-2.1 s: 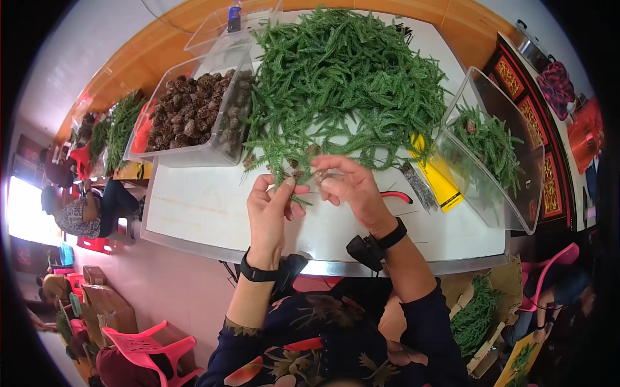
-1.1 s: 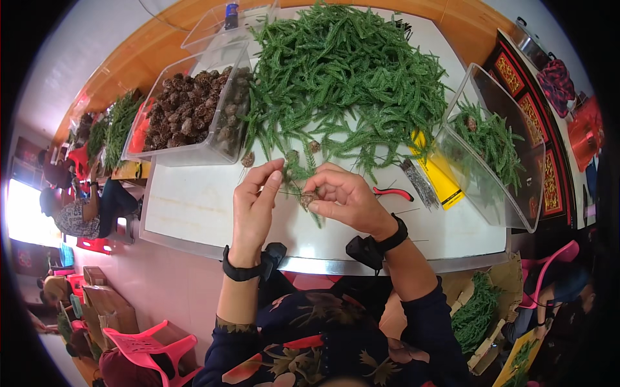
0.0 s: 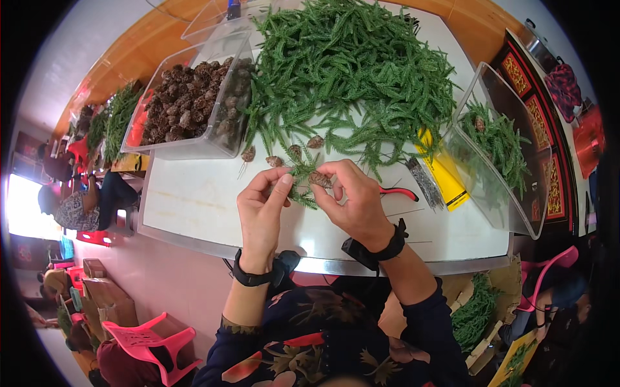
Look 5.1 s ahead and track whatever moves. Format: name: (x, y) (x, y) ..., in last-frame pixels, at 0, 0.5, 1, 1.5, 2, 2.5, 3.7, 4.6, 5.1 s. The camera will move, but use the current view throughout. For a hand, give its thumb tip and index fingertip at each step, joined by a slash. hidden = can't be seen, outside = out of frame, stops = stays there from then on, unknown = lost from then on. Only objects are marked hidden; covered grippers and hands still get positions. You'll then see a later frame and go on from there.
green artificial pine sprig: (301, 182) (299, 184) (293, 178) (296, 222) (304, 233) (310, 247) (319, 255) (320, 274) (322, 269)
small wired pine cone: (321, 180) (312, 186) (308, 199) (303, 217) (299, 237) (306, 248) (315, 256) (315, 274) (316, 271)
left hand: (285, 177)/(291, 171) (287, 181)/(294, 180) (296, 188)/(291, 186) (293, 210)/(290, 207) (294, 221)/(296, 214) (308, 228)/(310, 223) (318, 236)/(318, 233) (319, 258)/(322, 258) (323, 255)/(326, 252)
right hand: (318, 187)/(323, 172) (310, 194)/(313, 178) (302, 211)/(306, 193) (296, 204)/(290, 185) (326, 215)/(319, 217) (316, 224)/(317, 213) (328, 232)/(326, 229) (330, 256)/(327, 250) (335, 251)/(331, 247)

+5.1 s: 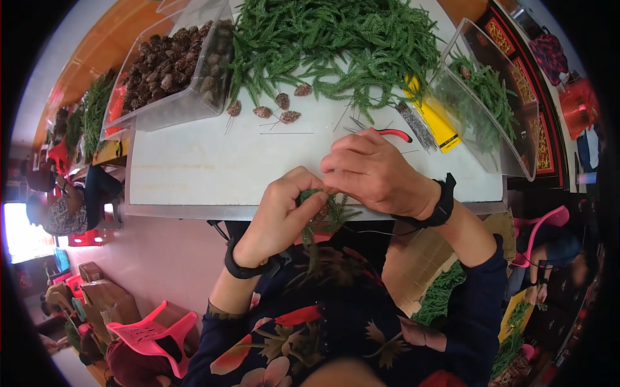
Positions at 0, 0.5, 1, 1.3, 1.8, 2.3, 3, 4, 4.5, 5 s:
green artificial pine sprig: (325, 215) (324, 194) (320, 212) (312, 203) (311, 194) (293, 205) (260, 205) (284, 225) (274, 242) (280, 215)
small wired pine cone: (318, 217) (315, 214) (312, 212) (312, 203) (298, 207) (284, 211) (253, 209) (261, 228) (266, 239) (273, 230)
left hand: (323, 199)/(326, 198) (318, 187)/(315, 180) (312, 196)/(316, 190) (313, 185)/(314, 176) (314, 182)/(314, 174) (293, 186)/(295, 186) (255, 185)/(261, 185) (288, 206)/(295, 209) (279, 203)/(285, 209) (290, 206)/(292, 203)
right hand: (335, 193)/(331, 187) (337, 179)/(336, 165) (336, 183)/(325, 179) (331, 176)/(324, 171) (328, 175)/(331, 166) (309, 178)/(303, 166) (276, 180)/(277, 173) (302, 202)/(285, 195) (305, 204)/(286, 199) (303, 202)/(300, 194)

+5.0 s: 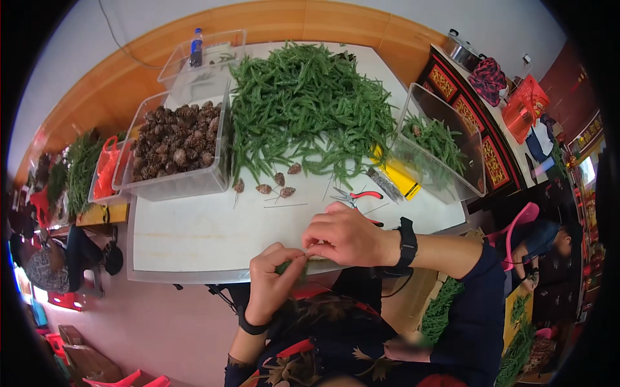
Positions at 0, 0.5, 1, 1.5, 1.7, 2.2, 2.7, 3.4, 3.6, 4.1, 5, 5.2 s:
green artificial pine sprig: (295, 268) (303, 273) (306, 262) (306, 270) (310, 282) (312, 295) (298, 266) (298, 299) (296, 295) (294, 268) (292, 263) (293, 259)
small wired pine cone: (292, 280) (296, 274) (299, 267) (299, 275) (300, 280) (298, 289) (293, 288) (285, 286) (285, 284) (288, 272) stops
red and black pliers: (355, 200) (355, 200) (355, 203) (350, 214) (339, 245) (322, 249) (325, 240) (322, 249) (324, 248) (321, 250) (316, 249) (316, 244)
left hand: (302, 260)/(303, 258) (304, 264)/(306, 264) (301, 248)/(304, 244) (296, 255)/(303, 251) (300, 258)/(308, 254) (301, 267)/(307, 271) (298, 246)/(297, 244) (293, 268)/(303, 263) (297, 262)/(303, 256) (286, 248)/(289, 244) (282, 249)/(283, 246) (285, 248)/(287, 242)
right hand: (314, 255)/(311, 249) (317, 259)/(316, 249) (371, 225)/(363, 193) (361, 220)/(354, 206) (347, 244)/(336, 236) (327, 244)/(319, 236) (343, 250)/(333, 236) (332, 240)/(319, 234) (334, 248)/(324, 240) (326, 258)/(328, 247) (322, 263)/(326, 248) (321, 261)/(324, 246)

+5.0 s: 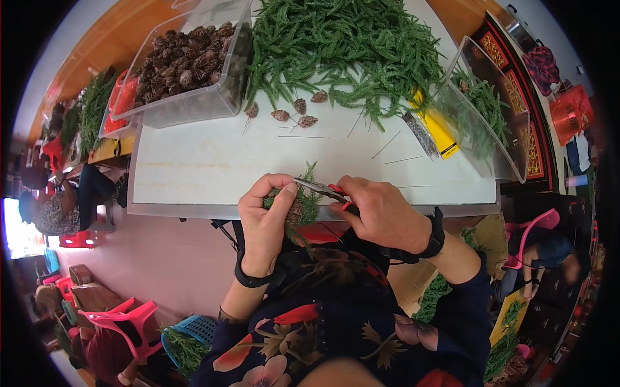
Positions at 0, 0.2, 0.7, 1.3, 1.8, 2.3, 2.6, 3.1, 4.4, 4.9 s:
green artificial pine sprig: (300, 206) (302, 201) (303, 205) (305, 207) (308, 208) (301, 198) (303, 197) (306, 207) (309, 205) (307, 218)
red and black pliers: (331, 193) (333, 188) (333, 193) (334, 192) (337, 180) (341, 183) (335, 188) (337, 197) (341, 203) (340, 205)
left hand: (291, 187)/(293, 184) (295, 187)/(298, 180) (289, 188)/(295, 176) (288, 186)/(295, 176) (298, 182)/(305, 178) (294, 183)/(297, 177) (295, 187)/(297, 180) (294, 189)/(298, 183) (305, 200)/(307, 193) (298, 198)/(305, 196)
right hand: (335, 211)/(343, 194) (335, 208)/(342, 192) (336, 219)/(336, 191) (338, 215)/(340, 193) (358, 182)/(362, 168) (356, 200)/(354, 171) (341, 210)/(341, 180) (341, 230)/(337, 200) (340, 227)/(349, 209) (347, 226)/(356, 201)

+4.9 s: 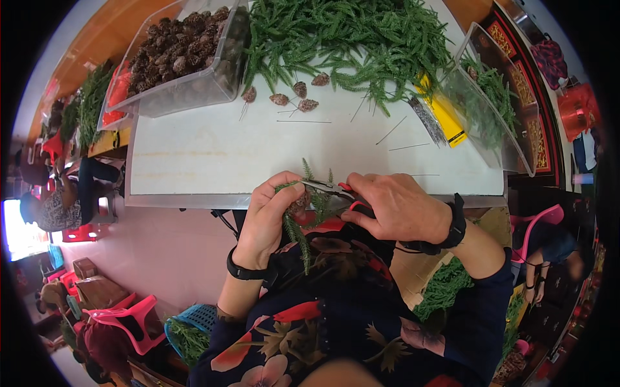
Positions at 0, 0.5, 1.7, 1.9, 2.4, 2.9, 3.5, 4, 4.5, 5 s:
green artificial pine sprig: (307, 208) (303, 206) (303, 191) (303, 193) (306, 195) (304, 202) (312, 182) (491, 78) (479, 76) (479, 76)
small wired pine cone: (298, 203) (296, 203) hidden hidden (302, 200) (297, 198) (413, 121) (487, 73) (474, 72) (474, 72)
red and black pliers: (342, 194) (342, 197) (337, 183) (336, 186) (342, 189) (344, 189) (360, 188) (510, 139) (411, 144) (346, 130)
left hand: (297, 187)/(304, 184) (295, 183)/(302, 182) (295, 176)/(299, 175) (296, 179)/(299, 175) (300, 183)/(304, 174) (295, 181)/(303, 179) (317, 194)/(316, 172) (289, 172)/(275, 149) (286, 163)/(278, 152) (286, 159)/(281, 157)
right hand: (349, 216)/(360, 190) (342, 230)/(344, 205) (333, 212)/(342, 188) (333, 213)/(342, 189) (339, 215)/(347, 192) (349, 211)/(356, 185) (350, 213)/(355, 198) (508, 122)/(479, 122) (397, 160)/(408, 140) (342, 147)/(352, 121)

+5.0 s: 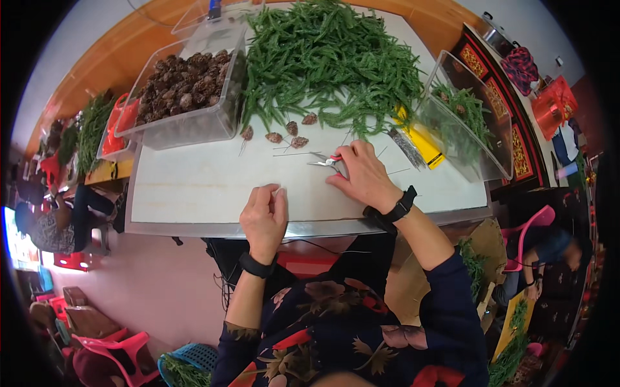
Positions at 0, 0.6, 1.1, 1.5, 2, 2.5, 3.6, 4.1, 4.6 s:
small wired pine cone: (298, 142) (296, 139) (309, 136) (314, 138) (314, 130) (324, 117) (378, 105) (362, 95) (345, 105)
left hand: (281, 192)/(276, 190) (277, 193)/(274, 191) (299, 138)/(297, 131) (305, 127)/(307, 131) (301, 122)/(303, 122) (299, 104)/(307, 108) (341, 104)/(339, 95) (286, 84)/(302, 84) (273, 92)/(290, 88)
right hand: (331, 180)/(338, 156) (297, 146)/(292, 133) (313, 145)/(302, 131) (316, 147)/(304, 133) (314, 138)/(307, 127) (326, 125)/(317, 116) (378, 107)/(368, 96) (368, 101)/(360, 92) (346, 112)/(339, 106)

